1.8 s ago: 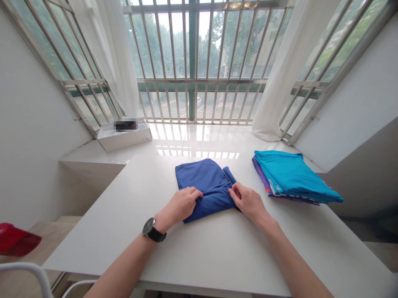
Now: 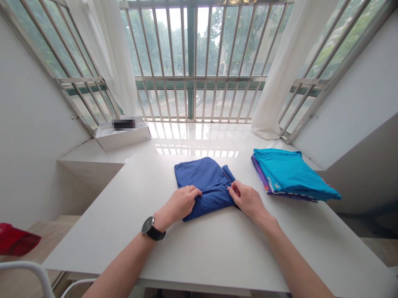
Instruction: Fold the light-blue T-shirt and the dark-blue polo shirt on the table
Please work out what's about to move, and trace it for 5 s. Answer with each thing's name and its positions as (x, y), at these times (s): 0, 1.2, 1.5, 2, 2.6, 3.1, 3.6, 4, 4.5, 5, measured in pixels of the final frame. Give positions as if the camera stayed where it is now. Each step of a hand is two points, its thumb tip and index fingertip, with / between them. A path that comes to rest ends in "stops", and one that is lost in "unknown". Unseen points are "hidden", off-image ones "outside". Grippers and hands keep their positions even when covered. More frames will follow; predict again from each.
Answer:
dark-blue polo shirt: (206, 186) (207, 186) (206, 187) (204, 185) (201, 187) (203, 184) (201, 183) (195, 190) (199, 191) (203, 191)
left hand: (191, 197)/(201, 197) (198, 195)/(198, 195) (197, 194)/(196, 194) (194, 193)/(197, 194) (179, 184)/(177, 178) (178, 189)/(182, 177) (178, 194)/(186, 189) (201, 214)/(196, 215) (219, 235)/(227, 215) (197, 219)/(204, 203)
right hand: (230, 188)/(233, 193) (230, 186)/(234, 191) (225, 190)/(228, 196) (222, 192)/(224, 194) (208, 197)/(214, 180) (217, 189)/(223, 177) (212, 203)/(217, 185) (225, 185)/(221, 181) (223, 183)/(222, 173) (220, 192)/(217, 184)

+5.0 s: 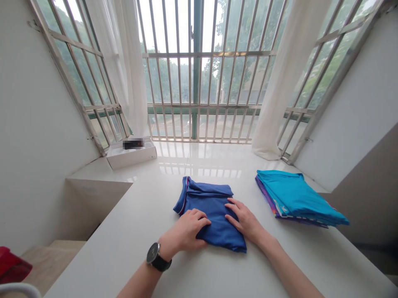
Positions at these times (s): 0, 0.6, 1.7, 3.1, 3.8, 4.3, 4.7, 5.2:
dark-blue polo shirt: (211, 213) (208, 203) (207, 203) (207, 203) (210, 208) (210, 212) stops
left hand: (206, 245)/(213, 226) (204, 219)/(210, 205) (191, 206)/(196, 201) (187, 210)/(190, 205) (190, 207)/(193, 196) (194, 207)/(194, 213) (196, 210)/(194, 214) (202, 217)/(200, 216)
right hand: (228, 215)/(224, 206) (220, 243)/(214, 216) (225, 231)/(220, 205) (234, 211)/(232, 213) (232, 206)/(236, 215) (233, 210)/(234, 219) (235, 213)/(237, 220) (229, 216)/(224, 211)

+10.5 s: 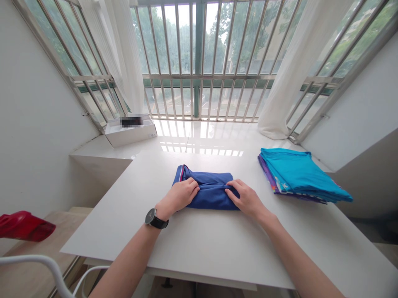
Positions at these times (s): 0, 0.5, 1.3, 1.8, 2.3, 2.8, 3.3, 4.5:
left hand: (199, 188)/(197, 191) (199, 188)/(197, 191) (199, 188)/(197, 192) (199, 188)/(197, 192) (199, 188)/(197, 191) (202, 192)/(199, 191) (202, 203)/(196, 198) (188, 188)/(192, 185)
right hand: (227, 190)/(226, 187) (228, 190)/(225, 187) (228, 190)/(225, 187) (228, 190)/(225, 187) (228, 190)/(225, 187) (227, 190)/(226, 187) (226, 196)/(234, 196) (234, 183)/(239, 188)

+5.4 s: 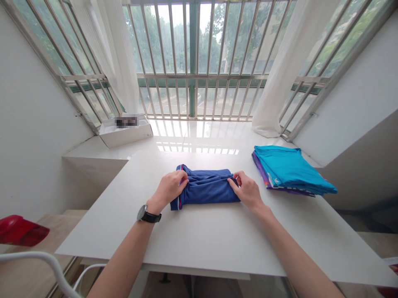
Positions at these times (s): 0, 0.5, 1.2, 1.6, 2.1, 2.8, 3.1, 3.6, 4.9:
left hand: (187, 180)/(186, 182) (195, 188)/(195, 188) (195, 188)/(194, 189) (195, 188)/(194, 189) (195, 188)/(194, 189) (194, 189)/(194, 189) (195, 189)/(194, 189) (194, 189)/(194, 189) (195, 187)/(196, 180)

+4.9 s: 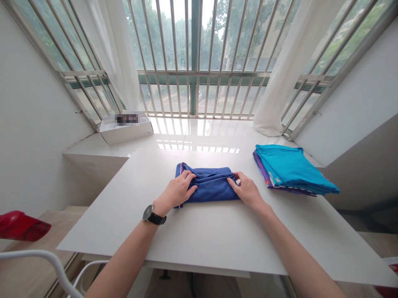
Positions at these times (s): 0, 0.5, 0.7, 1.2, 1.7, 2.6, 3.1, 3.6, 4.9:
dark-blue polo shirt: (205, 184) (204, 197) (203, 200) (203, 200) (204, 200) (204, 198) (199, 195) (204, 217) (207, 261)
left hand: (196, 186)/(197, 179) (196, 189)/(192, 191) (202, 192)/(198, 187) (200, 190)/(200, 192) (197, 185)/(197, 189) (204, 199)/(207, 195) (198, 192)/(205, 188) (196, 228)/(209, 220) (191, 275)/(207, 274)
right hand: (229, 179)/(231, 176) (229, 178)/(235, 182) (227, 180)/(231, 185) (223, 185)/(224, 172) (228, 190)/(228, 190) (225, 181)/(227, 184) (217, 190)/(216, 191) (222, 220)/(210, 207) (231, 277)/(215, 266)

